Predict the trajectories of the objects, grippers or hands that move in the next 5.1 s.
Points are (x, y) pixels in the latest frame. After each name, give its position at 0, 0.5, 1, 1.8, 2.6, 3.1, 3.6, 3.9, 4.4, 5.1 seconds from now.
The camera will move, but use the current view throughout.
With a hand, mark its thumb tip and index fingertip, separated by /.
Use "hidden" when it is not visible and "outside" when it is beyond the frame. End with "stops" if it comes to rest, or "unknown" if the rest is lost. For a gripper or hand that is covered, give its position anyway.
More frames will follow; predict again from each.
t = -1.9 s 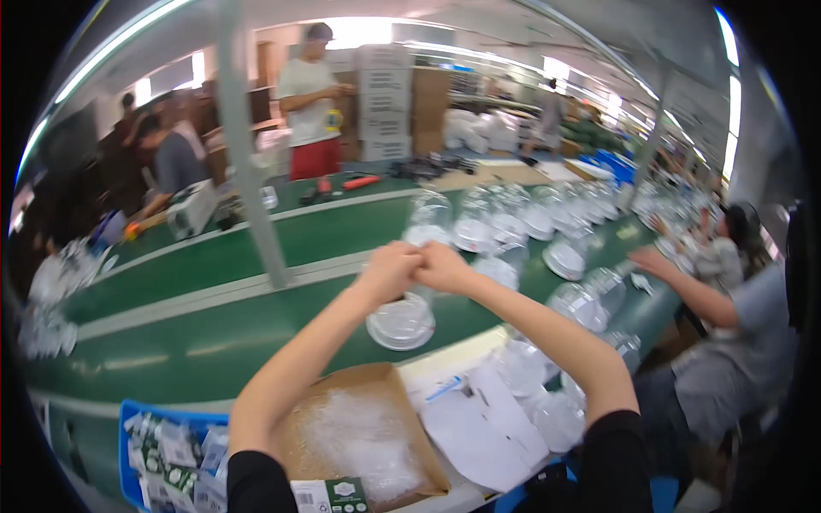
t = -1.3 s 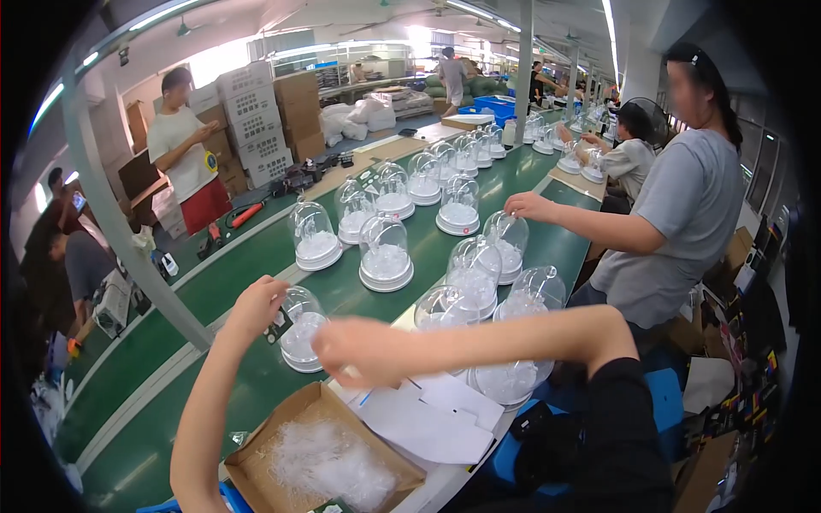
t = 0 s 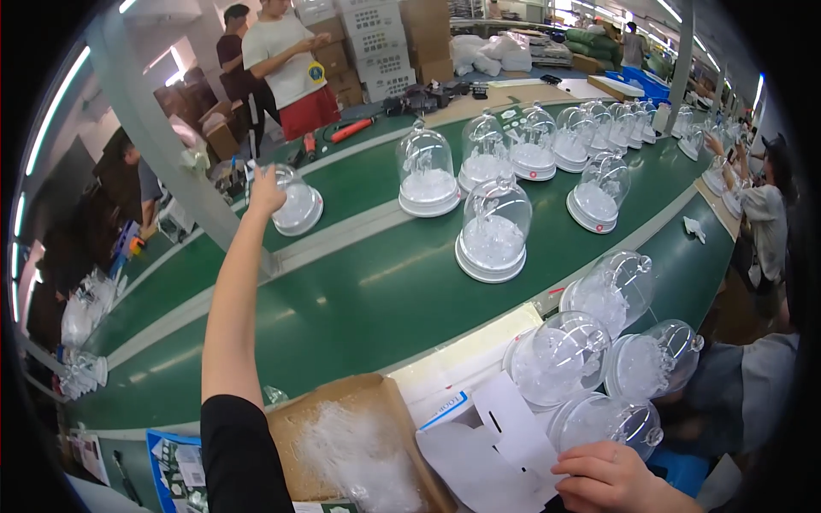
clear dome with white base: (293, 201) (154, 297) stops
green and white hang tag: outside outside outside outside (305, 478) (302, 464) (329, 466) (328, 458) (316, 483) (315, 484)
thin clear plastic loop fastener: hidden hidden hidden hidden (363, 433) hidden hidden hidden hidden (337, 462)
left hand: (285, 191)/(280, 162) (319, 363)/(329, 343) (352, 506)/(339, 486) (340, 501)/(340, 490) (312, 455)/(322, 438) (309, 460)/(308, 432) (321, 462)/(311, 444) (318, 453)/(324, 442) (325, 461)/(326, 455) (329, 464)/(331, 457)
right hand: (571, 487)/(570, 482) (572, 499)/(569, 495) (391, 472)/(392, 462) (351, 427)/(352, 421) (365, 428)/(363, 437) (354, 444)/(352, 453) (341, 454)/(338, 461) (339, 457)/(333, 459) (345, 456)/(337, 449) (344, 467)/(337, 461)

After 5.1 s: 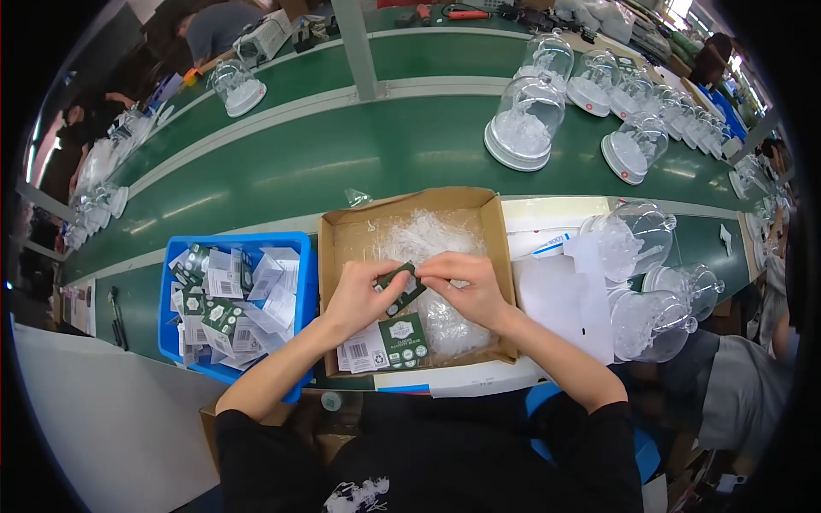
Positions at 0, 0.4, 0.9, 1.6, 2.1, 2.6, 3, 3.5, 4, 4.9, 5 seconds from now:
green and white hang tag: (400, 287) (394, 285) (395, 283) (395, 284) (401, 288) (421, 294) (423, 294) (425, 291) (407, 298) stops
left hand: (405, 277)/(405, 272) (402, 273)/(402, 269) (401, 274)/(402, 270) (402, 278)/(401, 272) (409, 286)/(408, 282) (419, 283)/(428, 274) (414, 275)/(422, 271) (407, 271)/(409, 278) (395, 270)/(395, 275) (408, 287)/(409, 259) (409, 288)/(409, 256)
right hand: (424, 280)/(420, 271) (425, 282)/(421, 272) (426, 281)/(420, 271) (425, 281)/(421, 271) (424, 288)/(420, 277) (434, 282)/(432, 274) (429, 288)/(424, 280) (422, 303)/(419, 294) (428, 281)/(420, 276) stops

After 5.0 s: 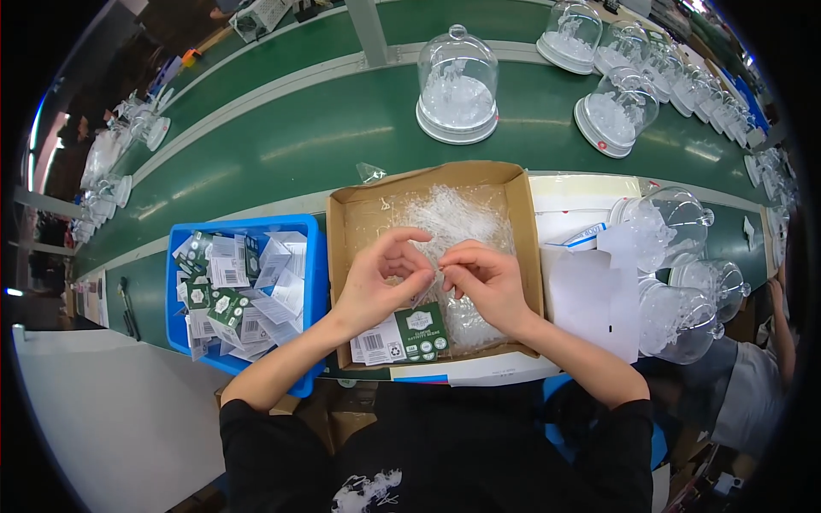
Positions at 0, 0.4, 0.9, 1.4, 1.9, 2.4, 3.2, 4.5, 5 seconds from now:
clear dome with white base: (457, 88) (457, 88) (457, 88) (457, 88) (457, 88) (457, 88) (457, 88) (316, 120) (309, 123)
green and white hang tag: (421, 285) (419, 283) (423, 293) (437, 264) (430, 265) (402, 244) (380, 71) (361, 88) hidden
thin clear plastic loop fastener: (436, 265) (433, 265) (431, 275) (442, 249) (440, 233) (428, 191) (388, 42) (375, 50) (369, 47)
left hand: (429, 275)/(430, 239) (428, 272)/(431, 237) (429, 281)/(428, 260) (439, 273)/(436, 241) (420, 260)/(430, 240) (394, 235)/(406, 209) (360, 62)/(369, 50) (358, 51)/(358, 40) (360, 53)/(360, 51)
right hand: (448, 271)/(440, 264) (444, 273)/(436, 267) (441, 282)/(435, 276) (453, 253)/(442, 245) (461, 225)/(446, 220) (449, 181)/(444, 173) (407, 39)/(409, 38) (382, 53)/(387, 48) (373, 52)/(379, 47)

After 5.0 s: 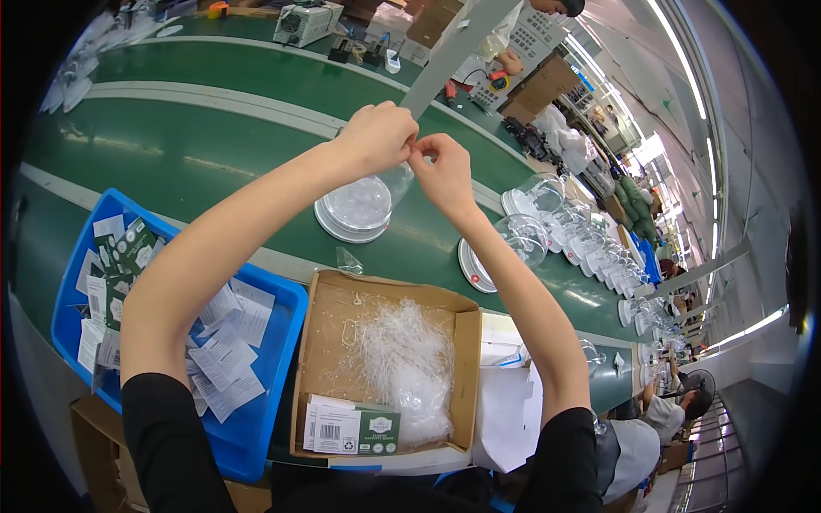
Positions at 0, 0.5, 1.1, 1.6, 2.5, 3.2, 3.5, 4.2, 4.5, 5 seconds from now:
clear dome with white base: (361, 196) (353, 186) (322, 94) (359, 84) (336, 73) (324, 57) stops
green and white hang tag: hidden hidden hidden hidden hidden hidden hidden (330, 397) (405, 414) (426, 401)
thin clear plastic loop fastener: hidden hidden hidden hidden hidden hidden hidden (426, 372) (447, 406) (459, 376)
left hand: (403, 147)/(403, 144) (385, 141)/(385, 127) (356, 46)/(350, 37) (345, 62)/(366, 43) (322, 125)/(318, 109) (290, 251)/(287, 244) (224, 326)/(225, 297) (326, 362)/(342, 342) (402, 381)/(418, 348) (403, 384)/(422, 350)
right hand: (411, 152)/(416, 150) (432, 194)/(431, 186) (491, 329)/(491, 321) (498, 347)/(498, 337) (508, 353)/(506, 347) (450, 382)/(448, 362) (423, 358)/(427, 354) (422, 424)/(439, 379) (438, 430)/(445, 406) (465, 390)/(455, 389)

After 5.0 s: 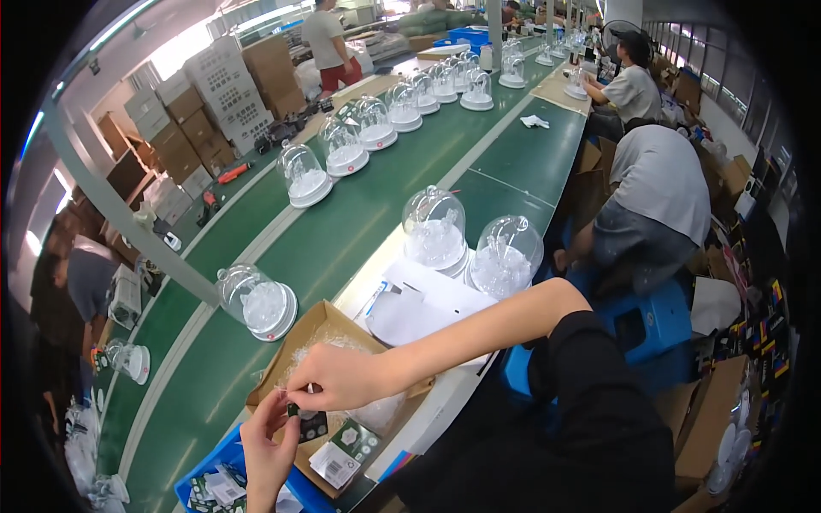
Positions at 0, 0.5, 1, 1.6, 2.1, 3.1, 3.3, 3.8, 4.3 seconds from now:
clear dome with white base: (258, 303) (258, 303) (258, 303) (258, 303) (258, 303) (258, 303) (258, 303) (215, 356) (214, 358)
green and white hang tag: (308, 418) (292, 426) (262, 418) (244, 377) (207, 321) (211, 326) (208, 329) hidden hidden
thin clear plastic loop fastener: (286, 396) (281, 403) (275, 394) (241, 347) (208, 297) (205, 304) (204, 308) (199, 309) hidden
left hand: (295, 421)/(285, 393) (275, 407)/(284, 403) (274, 403)/(267, 396) (239, 357)/(233, 350) (205, 311)/(201, 305) (200, 313)/(200, 311) (200, 314)/(201, 314) (201, 314)/(199, 309) (200, 321)/(198, 317)
right hand: (298, 399)/(306, 398) (294, 408)/(286, 392) (283, 393)/(279, 394) (247, 338)/(252, 342) (214, 292)/(218, 289) (212, 305)/(216, 301) (210, 305)/(213, 299) (203, 312)/(207, 306) (201, 321)/(201, 316)

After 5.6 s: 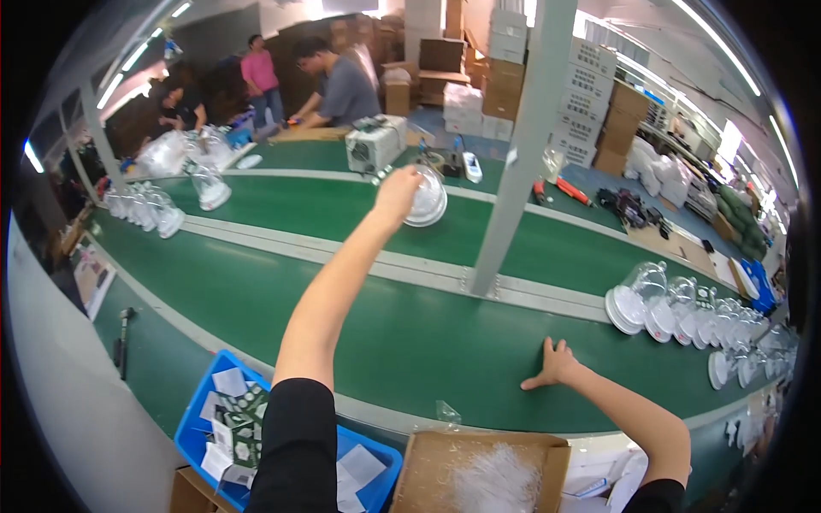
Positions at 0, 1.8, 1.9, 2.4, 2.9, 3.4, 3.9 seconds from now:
clear dome with white base: (422, 196) (365, 166) stops
green and white hang tag: outside outside outside outside (490, 495) (479, 491) (481, 501)
left hand: (414, 188)/(420, 183) outside/(435, 509) outside (445, 509)/(454, 499) (482, 486)/(492, 471) (477, 480)/(487, 467) (486, 492)/(488, 480)
right hand: (522, 391)/(551, 337) (494, 460)/(496, 455) (490, 463)/(493, 457) (508, 456)/(506, 451) (542, 451)/(538, 441) (505, 484)/(502, 479) (503, 478)/(491, 473)

